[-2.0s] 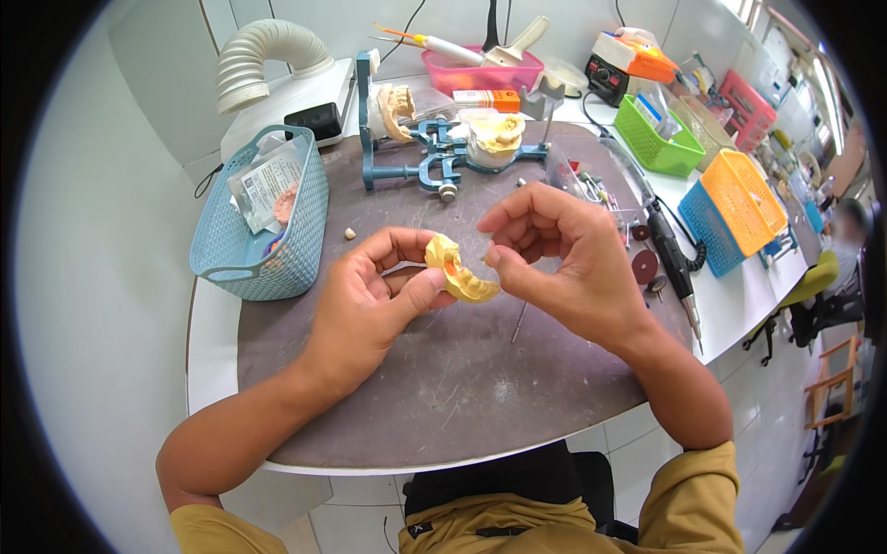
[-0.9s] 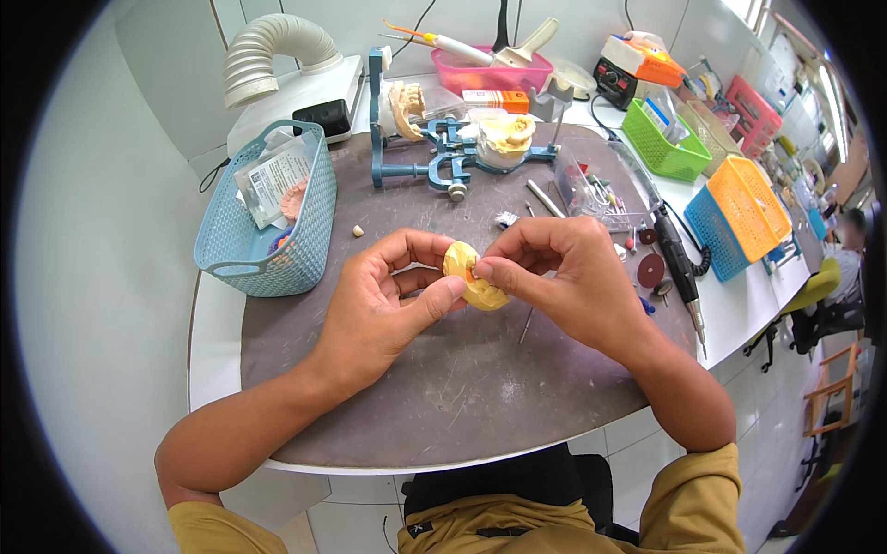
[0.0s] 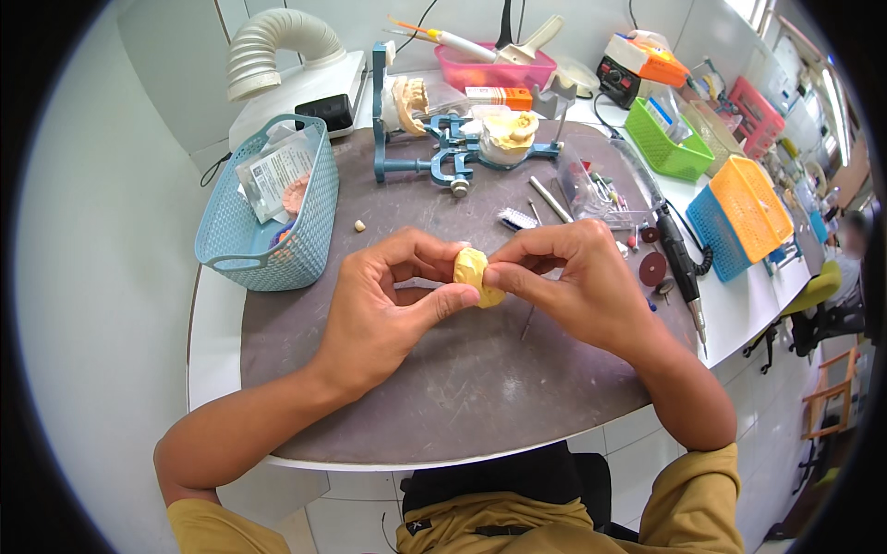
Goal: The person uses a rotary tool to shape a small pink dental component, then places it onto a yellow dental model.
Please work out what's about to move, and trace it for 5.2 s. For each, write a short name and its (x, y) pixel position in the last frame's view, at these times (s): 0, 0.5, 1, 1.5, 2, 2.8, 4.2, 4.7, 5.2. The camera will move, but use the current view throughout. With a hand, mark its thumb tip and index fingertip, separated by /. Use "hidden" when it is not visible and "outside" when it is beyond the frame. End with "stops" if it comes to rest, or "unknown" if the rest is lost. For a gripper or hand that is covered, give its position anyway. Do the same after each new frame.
yellow dental model: (475, 278) (440, 239) (463, 258) (468, 277) (468, 277) (470, 277) (481, 294) stops
small pink dental component: (454, 236) (442, 220) (454, 245) (472, 268) (474, 270) (476, 270) (465, 284) (468, 288) hidden
small metal screwdriver: hidden hidden hidden (544, 279) (544, 279) (544, 279) (510, 278) (511, 282) (500, 272)
left hand: (475, 292)/(468, 255) (418, 229)/(424, 209) (447, 262)/(447, 224) (467, 297)/(462, 254) (470, 298)/(463, 253) (471, 295)/(463, 252) (458, 312)/(472, 280) stops
right hand: (493, 274)/(493, 266) (508, 285)/(511, 274) (519, 249)/(520, 236) (496, 266)/(492, 255) (495, 270)/(496, 259) (492, 266)/(501, 261) (527, 286)/(523, 270) (538, 282)/(519, 275) (519, 272)/(528, 261)

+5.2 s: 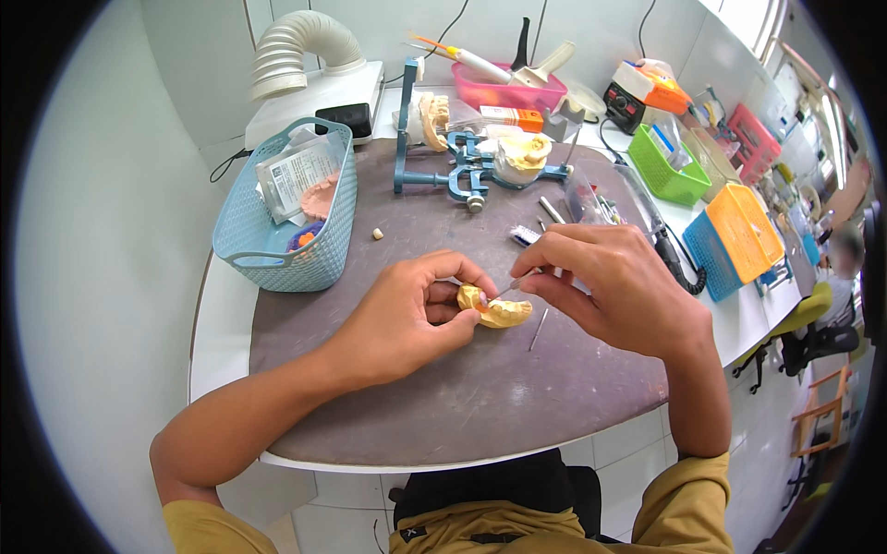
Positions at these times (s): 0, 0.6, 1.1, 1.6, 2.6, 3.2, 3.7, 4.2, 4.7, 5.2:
yellow dental model: (495, 309) (495, 308) (501, 318) (503, 318) (502, 321) (500, 320) (506, 319) stops
small metal screwdriver: (513, 285) (509, 288) (511, 302) (527, 279) hidden (537, 289) (526, 290) (530, 294) (529, 294) (541, 260)
right hand: (533, 285)/(540, 276) (522, 280)/(525, 264) (509, 289)/(526, 280) (503, 301)/(544, 280) (511, 296)/(520, 278) (521, 293)/(543, 282) (520, 302)/(543, 283) (539, 298)/(548, 285) (538, 300)/(545, 289) (553, 266)/(551, 254)

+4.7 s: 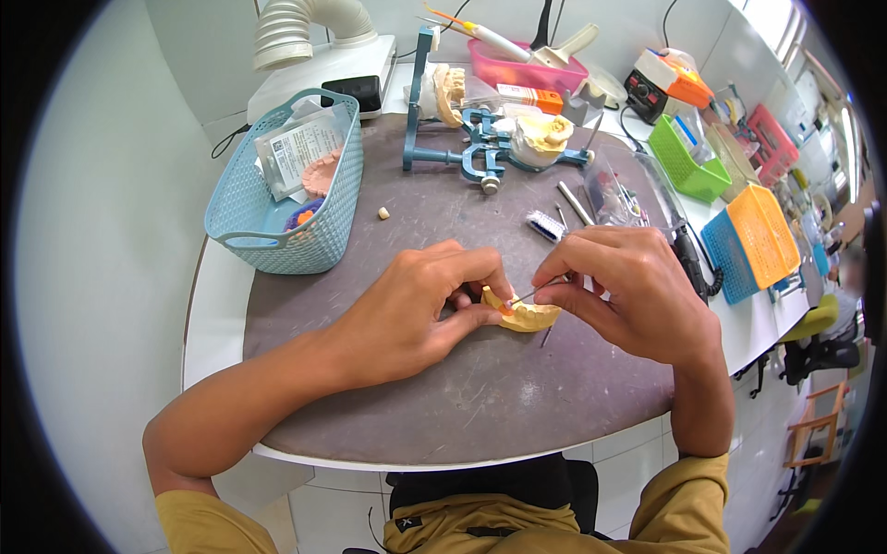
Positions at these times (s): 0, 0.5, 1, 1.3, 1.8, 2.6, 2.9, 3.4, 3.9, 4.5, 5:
yellow dental model: (523, 314) (521, 312) (514, 303) (511, 301) (515, 303) (524, 321) (498, 267) (498, 275) (498, 275) (490, 252) (493, 261)
small metal screwdriver: (545, 287) (559, 250) (524, 261) (524, 261) (524, 261) (524, 261) (524, 261) hidden hidden hidden hidden
small ivory tooth crown: (383, 213) (383, 213) (383, 213) (383, 213) (383, 213) (473, 219) (514, 223) (501, 262) (506, 257) (498, 245) (492, 253)
left hand: (488, 317)/(499, 298) (490, 317)/(502, 282) (492, 323)/(494, 284) (493, 322)/(493, 287) (488, 327)/(502, 297) (498, 326)/(513, 292) (485, 279)/(484, 245) (486, 277)/(483, 242) (491, 275)/(486, 244) (486, 266)/(465, 232) (486, 296)/(481, 239)
right hand: (554, 294)/(562, 283) (572, 258)/(570, 244) (526, 308)/(531, 292) (519, 313)/(528, 297) (549, 255)/(561, 246) (419, 201)/(424, 187) (523, 221)/(514, 210) (511, 264)/(512, 262) (514, 253)/(515, 261) (513, 250)/(525, 221) (517, 283)/(510, 221)

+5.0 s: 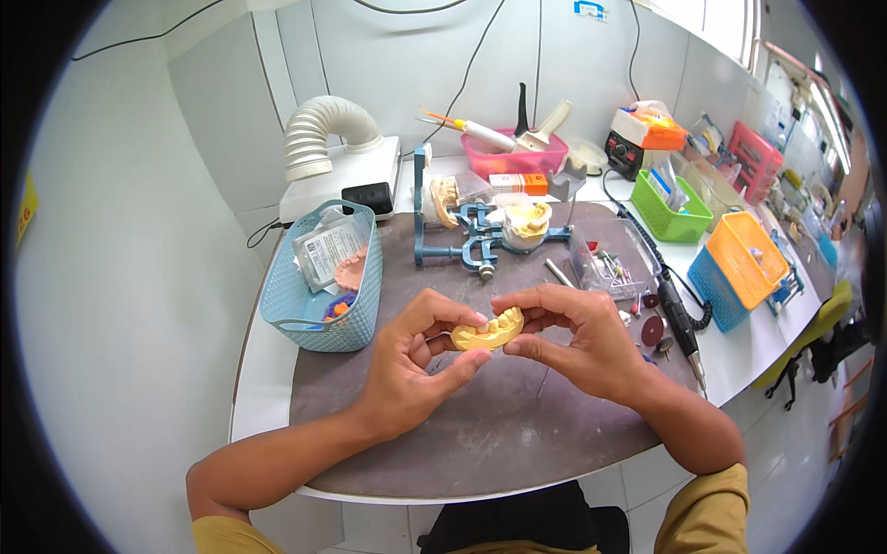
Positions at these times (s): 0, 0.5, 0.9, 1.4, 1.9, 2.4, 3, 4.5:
left hand: (485, 360)/(477, 317) (484, 360)/(479, 323) (487, 362)/(478, 318) (481, 352)/(479, 310) (476, 342)/(470, 292) (474, 352)/(472, 311) (477, 347)/(476, 308) (469, 313)/(482, 289)
right hand: (508, 348)/(500, 300) (510, 346)/(500, 288) (512, 347)/(500, 288) (511, 336)/(498, 303) (509, 355)/(500, 301) (509, 363)/(496, 325) (509, 362)/(501, 322) (358, 256)/(344, 252)

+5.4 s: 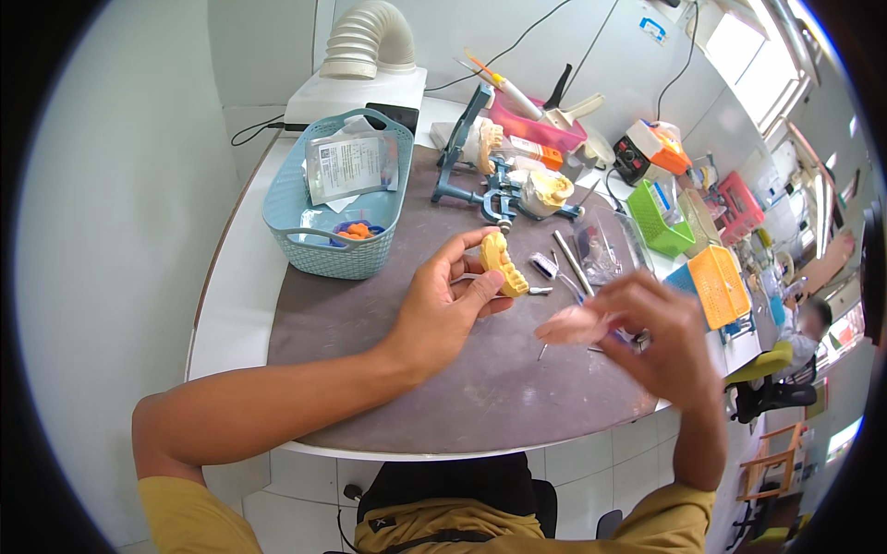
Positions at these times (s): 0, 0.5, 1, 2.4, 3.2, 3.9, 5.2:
yellow dental model: (503, 265) (503, 265) (515, 279) (530, 299) (530, 291) (524, 301) (530, 367)
small ivory tooth crown: hidden hidden hidden (539, 293) hidden hidden (530, 360)
pink dental model: (572, 327) (538, 373) (559, 289) (556, 307) (566, 294) (342, 189) (378, 201)
left hand: (501, 271)/(498, 235) (503, 272)/(499, 233) (509, 279)/(514, 255) (535, 319)/(525, 275) (530, 309)/(522, 261) (531, 316)/(509, 275) (538, 398)/(508, 341)
right hand: (595, 335)/(595, 306) (539, 409)/(554, 373) (554, 331)/(570, 261) (545, 354)/(562, 279) (559, 333)/(580, 264) (361, 206)/(361, 180) (537, 391)/(552, 345)

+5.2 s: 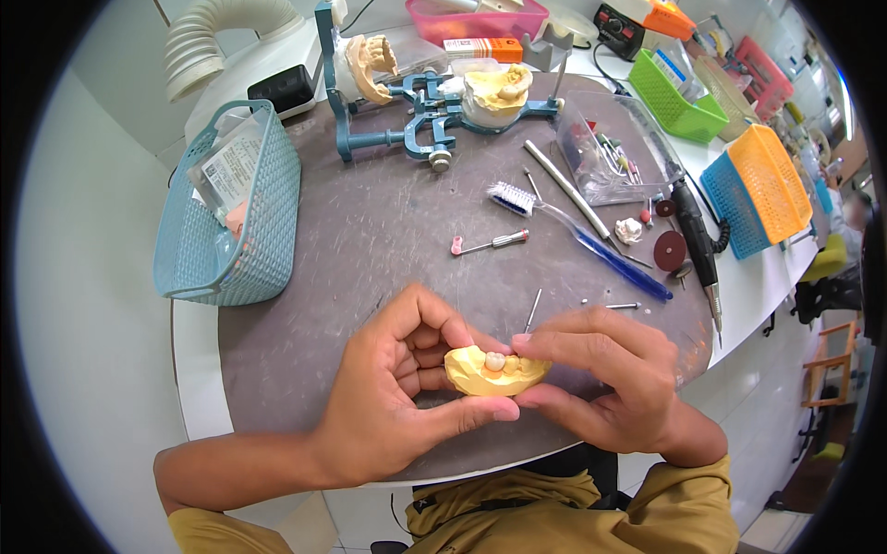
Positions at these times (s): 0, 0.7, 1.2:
yellow dental model: (495, 373) (498, 372) (495, 346)
small ivory tooth crown: (495, 361) (503, 362) (535, 288)
left hand: (511, 414)/(457, 340) (510, 409)/(480, 338) (488, 378)/(478, 325)
right hand: (516, 397)/(520, 340) (526, 382)/(521, 342) (541, 297)/(545, 278)

